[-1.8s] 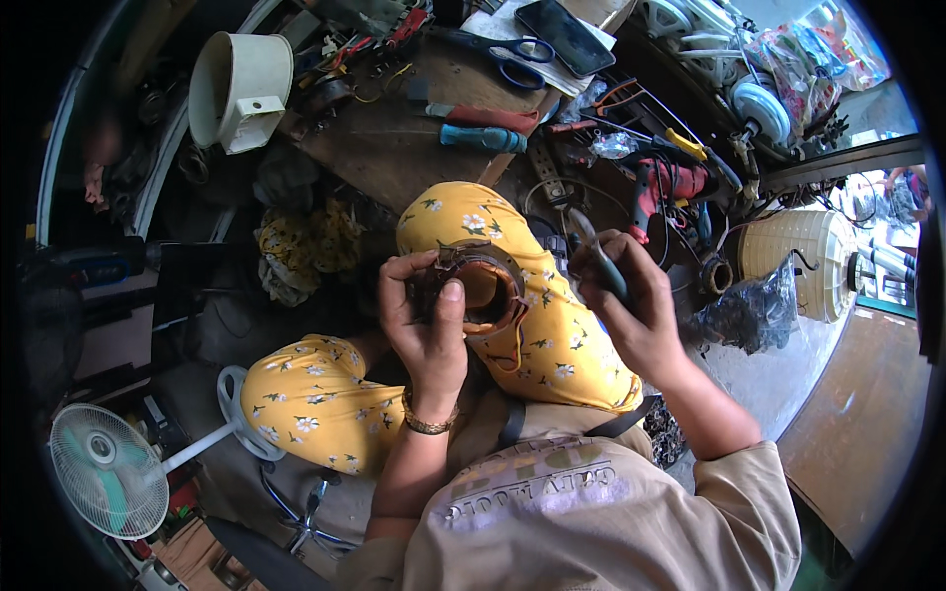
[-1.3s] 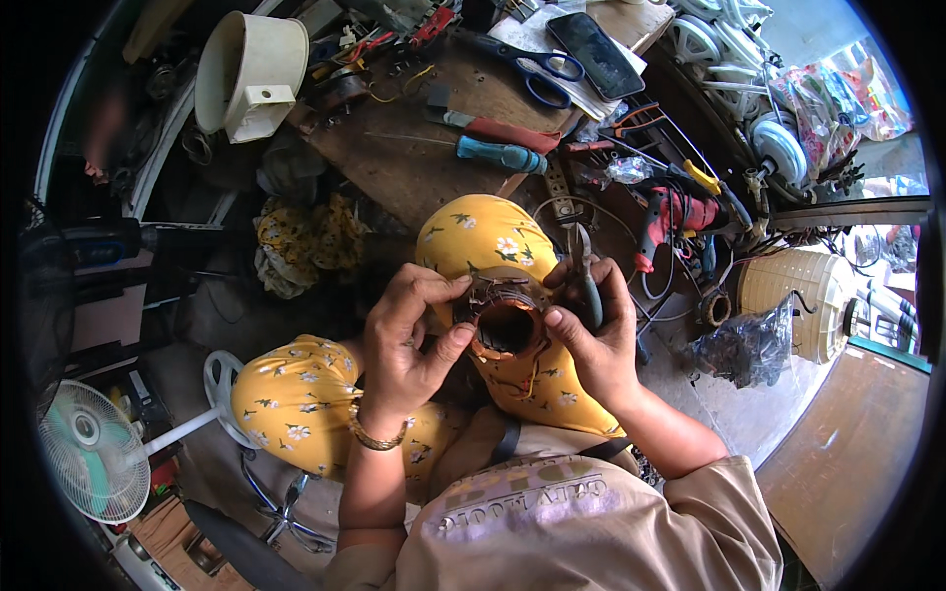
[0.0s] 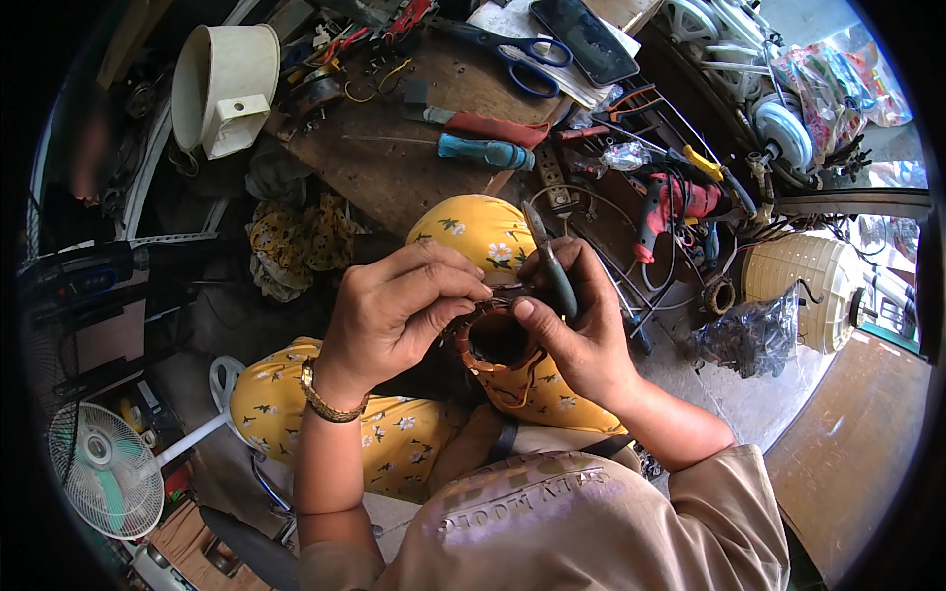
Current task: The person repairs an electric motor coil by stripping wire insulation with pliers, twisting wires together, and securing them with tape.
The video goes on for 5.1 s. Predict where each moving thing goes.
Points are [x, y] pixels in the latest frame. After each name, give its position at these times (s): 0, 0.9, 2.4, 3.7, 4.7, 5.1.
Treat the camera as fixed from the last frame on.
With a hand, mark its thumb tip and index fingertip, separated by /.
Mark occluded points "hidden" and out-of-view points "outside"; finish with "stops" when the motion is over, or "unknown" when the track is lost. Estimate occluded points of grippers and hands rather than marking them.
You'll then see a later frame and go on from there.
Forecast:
pliers with dark green handles: [550, 262] [558, 268] [561, 280] [555, 280] [553, 271] [586, 269]
left hand: [475, 300]/[479, 289] [469, 312]/[461, 299] [483, 304]/[454, 294] [489, 306]/[476, 297] [478, 306]/[469, 305] [468, 295]/[455, 290]
right hand: [511, 304]/[541, 281] [513, 314]/[547, 284] [604, 284]/[597, 270] [564, 301]/[564, 261] [571, 277]/[544, 255] [565, 290]/[560, 281]

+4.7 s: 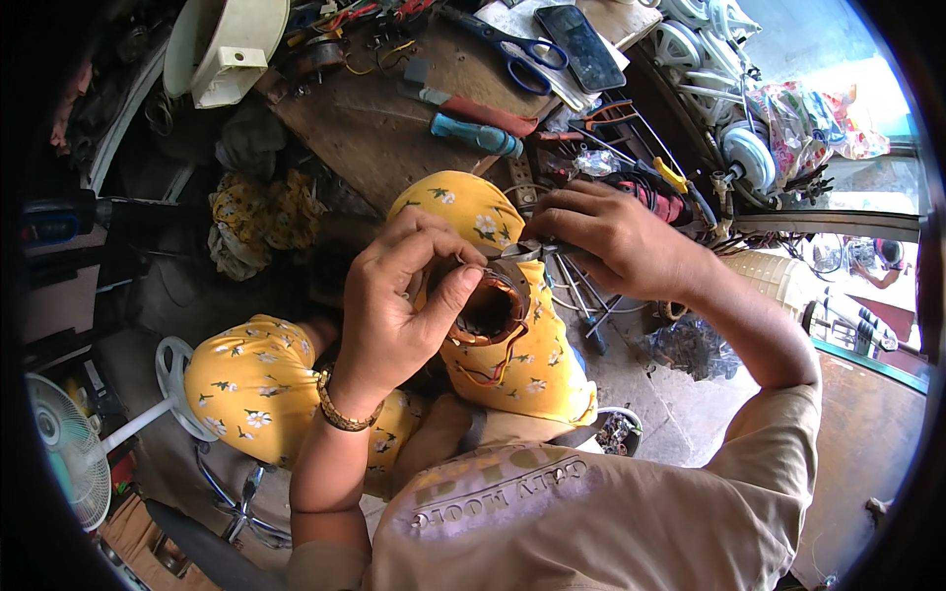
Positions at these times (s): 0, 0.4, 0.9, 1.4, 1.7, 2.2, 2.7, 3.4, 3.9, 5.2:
round copper-wound motor coil: [486, 303] [485, 302] [487, 300] [489, 299] [489, 299] [489, 303] [489, 297] [496, 295] [497, 292] [510, 299]
pliers with dark green handles: [541, 247] [570, 248] [579, 254] [581, 256] [579, 260] [589, 258] [621, 246] [610, 259] [602, 269] [549, 248]
left hand: [477, 268]/[465, 268] [465, 258]/[451, 253] [466, 268]/[458, 253] [472, 260]/[457, 258] [477, 255]/[459, 256] [464, 255]/[446, 256] [449, 309]/[442, 289] [457, 294]/[447, 286] [467, 297]/[467, 291] [500, 279]/[469, 280]
right hand: [557, 254]/[534, 231] [550, 266]/[545, 258] [560, 269]/[552, 266] [561, 272]/[550, 264] [560, 277]/[548, 266] [571, 281]/[559, 244] [608, 271]/[595, 225] [602, 282]/[607, 257] [611, 281]/[615, 269] [591, 256]/[589, 233]

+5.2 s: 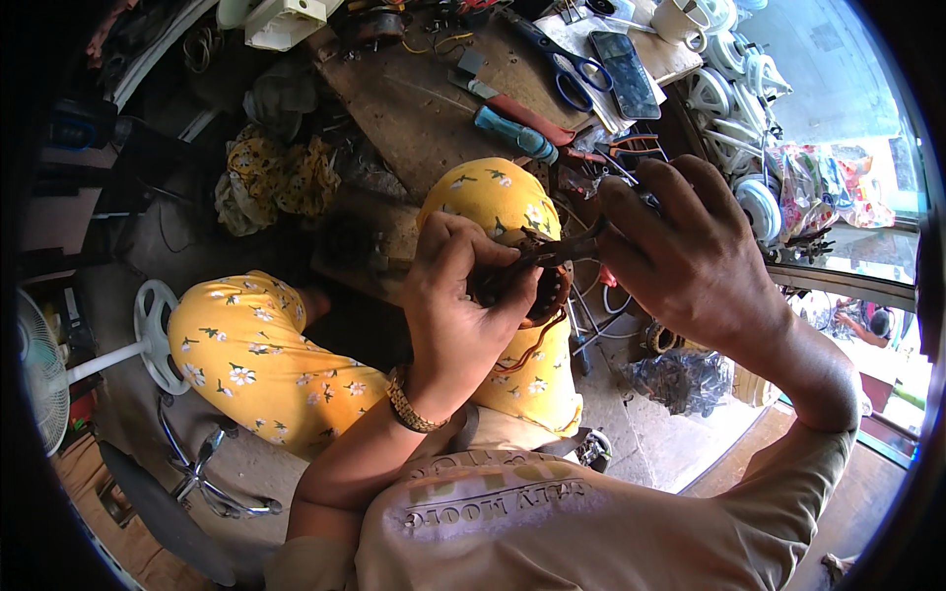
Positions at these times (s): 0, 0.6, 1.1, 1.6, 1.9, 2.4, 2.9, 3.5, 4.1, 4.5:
pliers with dark green handles: [584, 244] [577, 240] [568, 240] [567, 242] [565, 242] [605, 251] [596, 249] [585, 247] [576, 251] [576, 256]
left hand: [527, 268]/[501, 262] [537, 268]/[511, 259] [538, 266]/[509, 259] [534, 267]/[507, 260] [534, 268]/[504, 260] [529, 266]/[516, 249] [539, 267]/[516, 249] [518, 271]/[512, 256] [527, 265]/[519, 259] [520, 263]/[508, 260]
right hand: [620, 259]/[625, 236] [625, 242]/[611, 221] [616, 246]/[594, 220] [615, 251]/[598, 227] [614, 245]/[599, 219] [638, 267]/[636, 253] [625, 263]/[623, 241] [619, 272]/[612, 240] [620, 261]/[619, 248] [610, 268]/[607, 256]

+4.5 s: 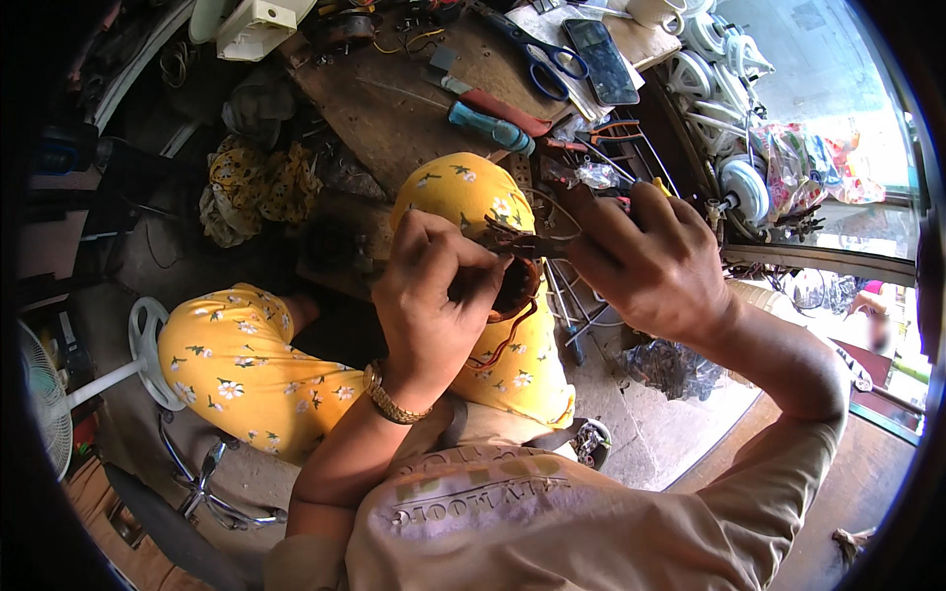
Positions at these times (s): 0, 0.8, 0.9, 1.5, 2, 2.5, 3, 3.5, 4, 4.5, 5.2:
round copper-wound motor coil: [510, 284] [503, 280] [502, 281] [497, 274] [497, 268] [495, 268] [498, 269] [497, 268] [492, 270] [491, 278] [469, 283]
pliers with dark green handles: [556, 247] [562, 249] [560, 248] [586, 232] [562, 217] [555, 216] [553, 221] [554, 223] [571, 223] [577, 236] [567, 185]
left hand: [499, 257]/[485, 255] [501, 253]/[476, 245] [499, 253]/[475, 247] [467, 256]/[462, 244] [465, 243]/[456, 240] [464, 236]/[458, 235] [471, 235]/[463, 237] [475, 230]/[464, 230] [471, 228]/[458, 226] [462, 246]/[459, 240] [469, 271]/[438, 228]
right hand: [591, 257]/[587, 245] [586, 263]/[583, 251] [585, 264]/[578, 251] [583, 251]/[581, 231] [526, 241]/[524, 226] [521, 240]/[521, 214] [521, 241]/[526, 212] [519, 242]/[525, 213] [538, 235]/[525, 226] [536, 269]/[526, 257] [549, 212]/[569, 202]

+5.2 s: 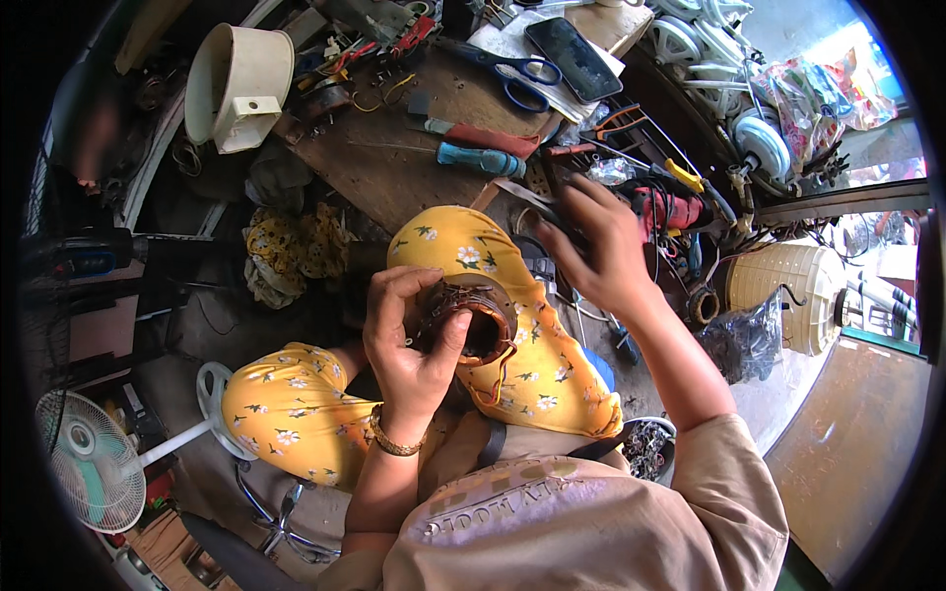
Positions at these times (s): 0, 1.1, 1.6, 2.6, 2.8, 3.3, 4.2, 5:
pliers with dark green handles: [544, 208] [432, 181] stops
red-handled utility knife: [480, 136] [460, 124] [575, 201] [523, 316] [522, 316] [519, 316] [545, 309] [550, 304]
left hand: [468, 310]/[435, 275] [461, 323]/[431, 281] [473, 323]/[439, 285] [482, 318]/[445, 284] [482, 317]/[445, 284] [481, 315]/[446, 285] [454, 305]/[444, 294] [463, 294]/[448, 284]
right hand: [544, 234]/[563, 217] [458, 132]/[475, 116] [576, 226]/[566, 213] [533, 329]/[529, 308] [536, 329]/[527, 307] [524, 329]/[517, 307] [504, 315]/[498, 293] [509, 310]/[497, 287]

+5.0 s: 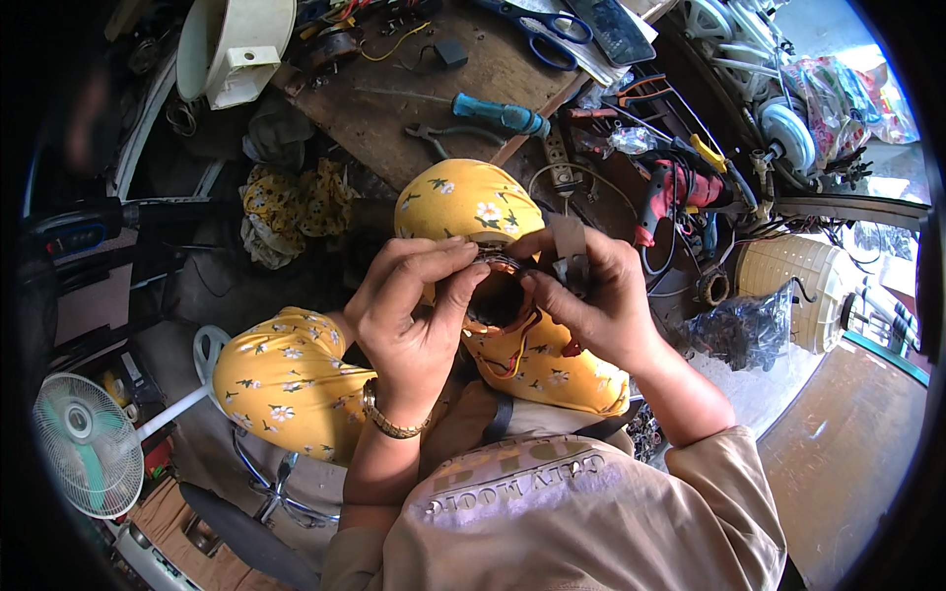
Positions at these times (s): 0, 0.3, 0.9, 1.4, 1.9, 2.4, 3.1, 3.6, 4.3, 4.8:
pliers with dark green handles: [445, 136] [445, 136] [445, 136] [445, 136] [445, 136] [445, 136] [445, 136] [445, 136] [458, 103] [470, 76]
red-handled utility knife: [572, 278] [570, 293] [571, 293] [576, 277] [579, 274] [573, 270] [547, 129] [529, 66] [529, 66] hidden
left hand: [479, 263]/[462, 250] [473, 283]/[455, 269] [469, 287]/[464, 273] [474, 260]/[467, 253] [483, 248]/[473, 247] [487, 252]/[477, 251] [470, 266]/[466, 253] [474, 258]/[466, 253] [473, 252]/[465, 252] [487, 277]/[477, 269]
right hand: [528, 282]/[516, 256] [527, 294]/[518, 278] [527, 295]/[523, 270] [521, 285]/[521, 265] [522, 274]/[523, 255] [517, 282]/[522, 252] [491, 43]/[479, 31] [453, 43]/[434, 27] [451, 122]/[451, 111] [473, 91]/[491, 75]

